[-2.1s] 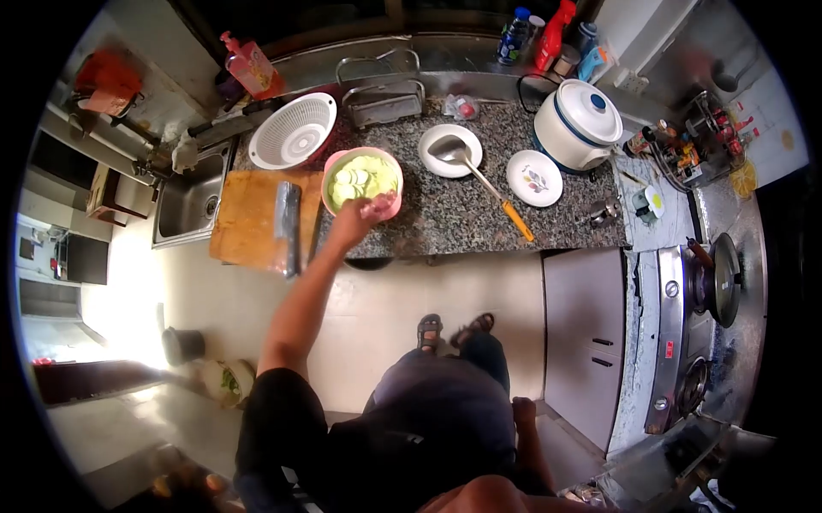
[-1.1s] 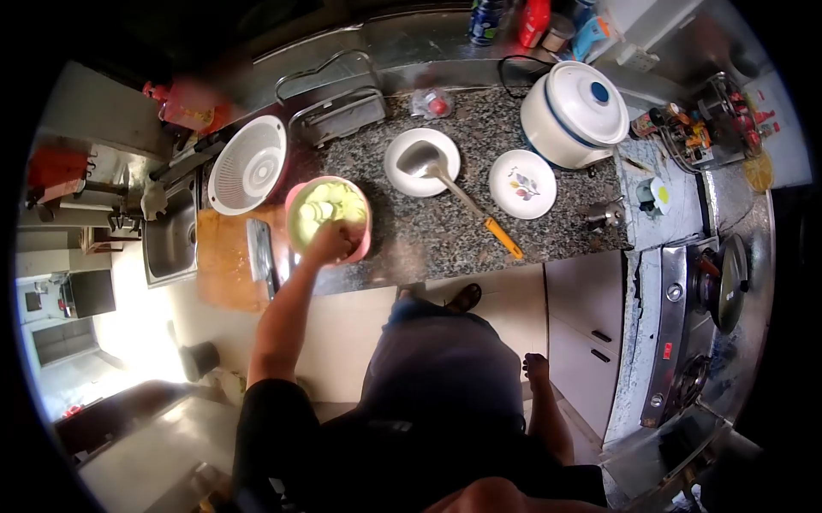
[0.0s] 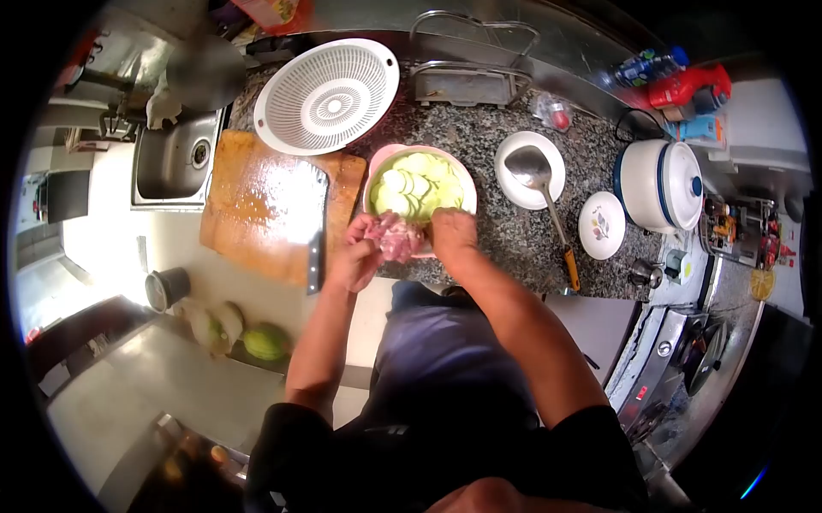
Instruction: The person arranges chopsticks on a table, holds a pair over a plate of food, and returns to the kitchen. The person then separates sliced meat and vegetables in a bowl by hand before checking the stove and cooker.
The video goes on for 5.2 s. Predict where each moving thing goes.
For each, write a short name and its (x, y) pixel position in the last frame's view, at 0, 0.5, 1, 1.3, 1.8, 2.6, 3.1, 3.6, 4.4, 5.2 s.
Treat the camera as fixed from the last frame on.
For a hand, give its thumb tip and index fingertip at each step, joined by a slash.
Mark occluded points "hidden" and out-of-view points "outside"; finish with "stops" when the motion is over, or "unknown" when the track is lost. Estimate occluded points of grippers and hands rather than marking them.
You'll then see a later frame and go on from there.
raw sliced meat: (396, 237) (399, 225) (405, 222) (392, 230) (378, 228) (377, 227) (394, 225) (436, 224) (466, 202) (531, 172)
metal spatula with orange handle: (554, 214) (554, 214) (554, 214) (554, 214) (554, 214) (554, 214) (554, 214) (554, 214) (552, 209) (603, 265)
left hand: (379, 244)/(376, 226) (384, 229)/(389, 206) (394, 205)/(422, 209) (381, 204)/(397, 202) (363, 204)/(379, 202) (358, 207)/(376, 203) (376, 203)/(394, 200) (428, 194)/(443, 197) (466, 178)/(487, 181) (538, 155)/(541, 163)
right hand: (439, 227)/(441, 225) (453, 216)/(456, 206) (409, 254)/(407, 231) (445, 203)/(446, 197) (441, 220)/(442, 219) (425, 229)/(431, 233) (449, 211)/(452, 209) (461, 228)/(465, 211) (571, 260)/(580, 246) (601, 319)/(604, 312)

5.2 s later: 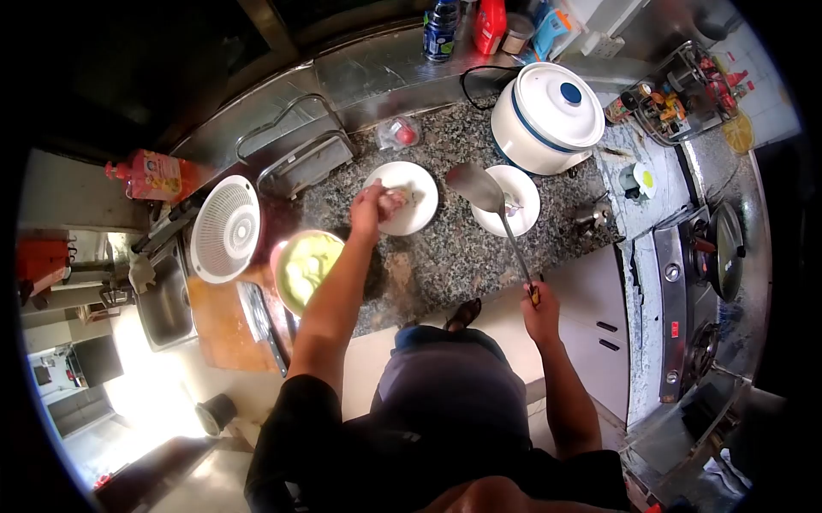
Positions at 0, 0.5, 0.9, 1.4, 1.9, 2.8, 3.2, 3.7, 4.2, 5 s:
metal spatula with orange handle: (511, 240) (447, 227) (439, 217) (450, 224) stops
left hand: (377, 187)/(390, 190) (311, 238)/(317, 226) (276, 312)/(277, 306) (331, 296)/(332, 293) (336, 268)/(334, 267) (397, 219)/(404, 200) (518, 285)/(520, 274) (643, 386)/(637, 389) (606, 367)/(600, 380) (557, 314)/(554, 323)
right hand: (528, 296)/(527, 288) (484, 263)/(486, 249) (472, 253)/(475, 234) (491, 286)/(499, 272) (511, 337)/(519, 331) (504, 395)/(507, 396) (542, 424)/(537, 423) outside (579, 461)/(578, 460) (552, 417)/(545, 423)

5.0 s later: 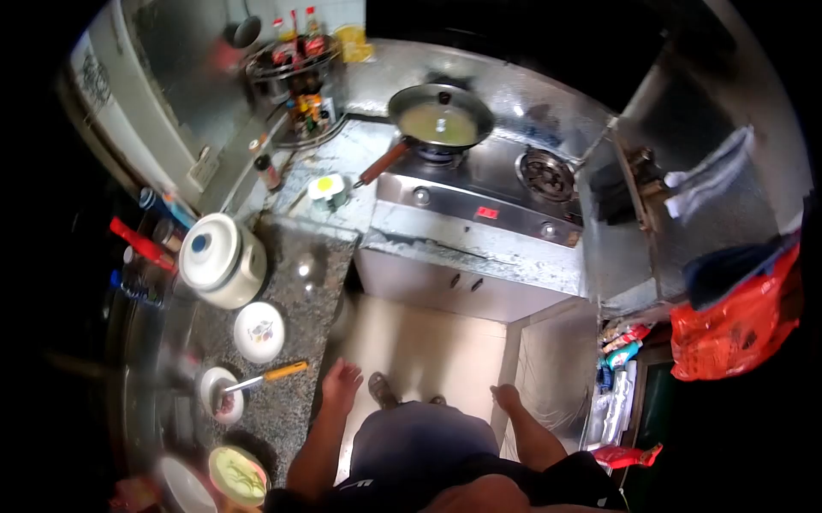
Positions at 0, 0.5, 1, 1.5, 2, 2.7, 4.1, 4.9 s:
left hand: (340, 361)/(344, 368) (333, 329)/(336, 332) (355, 367)/(354, 371) (364, 355)/(364, 359) (377, 387)/(377, 392) (369, 484)/(370, 486) (362, 467)/(363, 469) (361, 464)/(363, 466)
right hand: (493, 387)/(495, 396) (494, 389)/(496, 394) (510, 315)/(513, 322) (504, 313)/(506, 317) (503, 323)/(506, 322) (463, 367)/(470, 368) (474, 383)/(483, 382) (482, 380)/(489, 379)

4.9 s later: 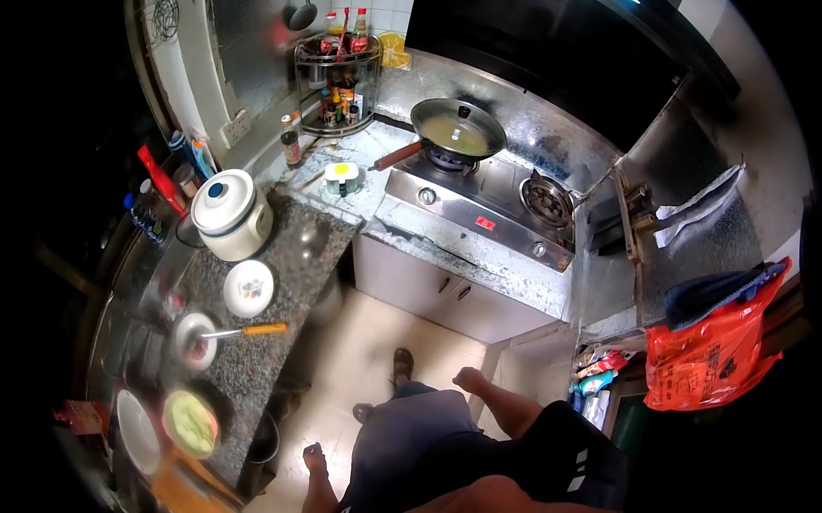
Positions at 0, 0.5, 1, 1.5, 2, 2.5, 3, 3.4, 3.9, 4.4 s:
left hand: (318, 443)/(319, 446) (315, 434)/(314, 438) (332, 367)/(333, 373) (343, 373)/(345, 379) (341, 375)/(342, 379) (353, 393)/(359, 399) (334, 362)/(337, 367) (341, 364)/(344, 372) (343, 362)/(346, 368) (343, 356)/(346, 362)
right hand: (454, 380)/(461, 381) (509, 305)/(512, 309) (545, 178)/(548, 184) (545, 152)/(547, 153) (502, 106)/(503, 106) (503, 98)/(505, 97) (542, 132)/(547, 135) (547, 141)/(552, 145) (525, 166)/(528, 169) (462, 268)/(467, 271)

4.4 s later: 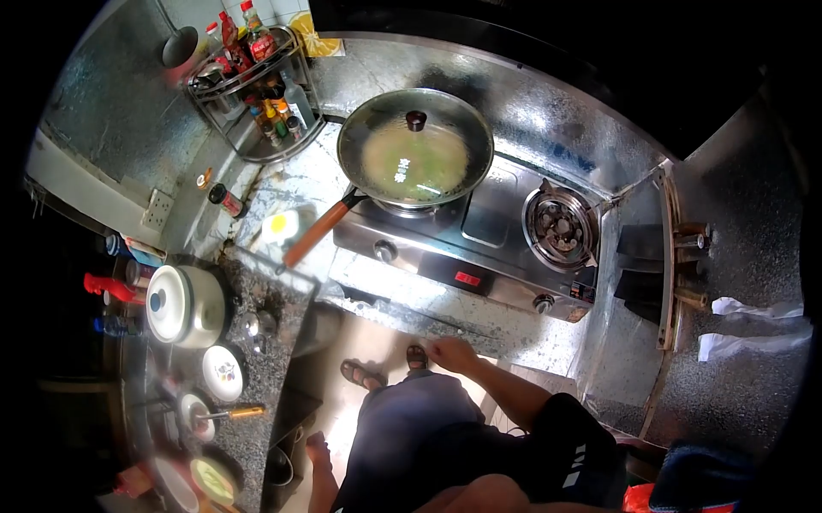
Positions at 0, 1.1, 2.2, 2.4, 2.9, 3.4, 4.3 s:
white cooker lid with blue knob: (167, 304) (167, 304) (167, 304) (167, 304) (168, 303) (131, 295) (170, 302)
left hand: (319, 432)/(322, 438) (330, 432)/(331, 435) (247, 339)/(242, 334) (228, 361)/(224, 356) (152, 307)/(147, 294) (118, 305)/(115, 292) (157, 311)/(156, 296)
right hand: (431, 353)/(439, 353) (426, 355)/(436, 353) (370, 363)/(377, 362) (320, 369)/(328, 370) (378, 408)/(388, 408) (421, 427)/(428, 428) (423, 428)/(427, 437)

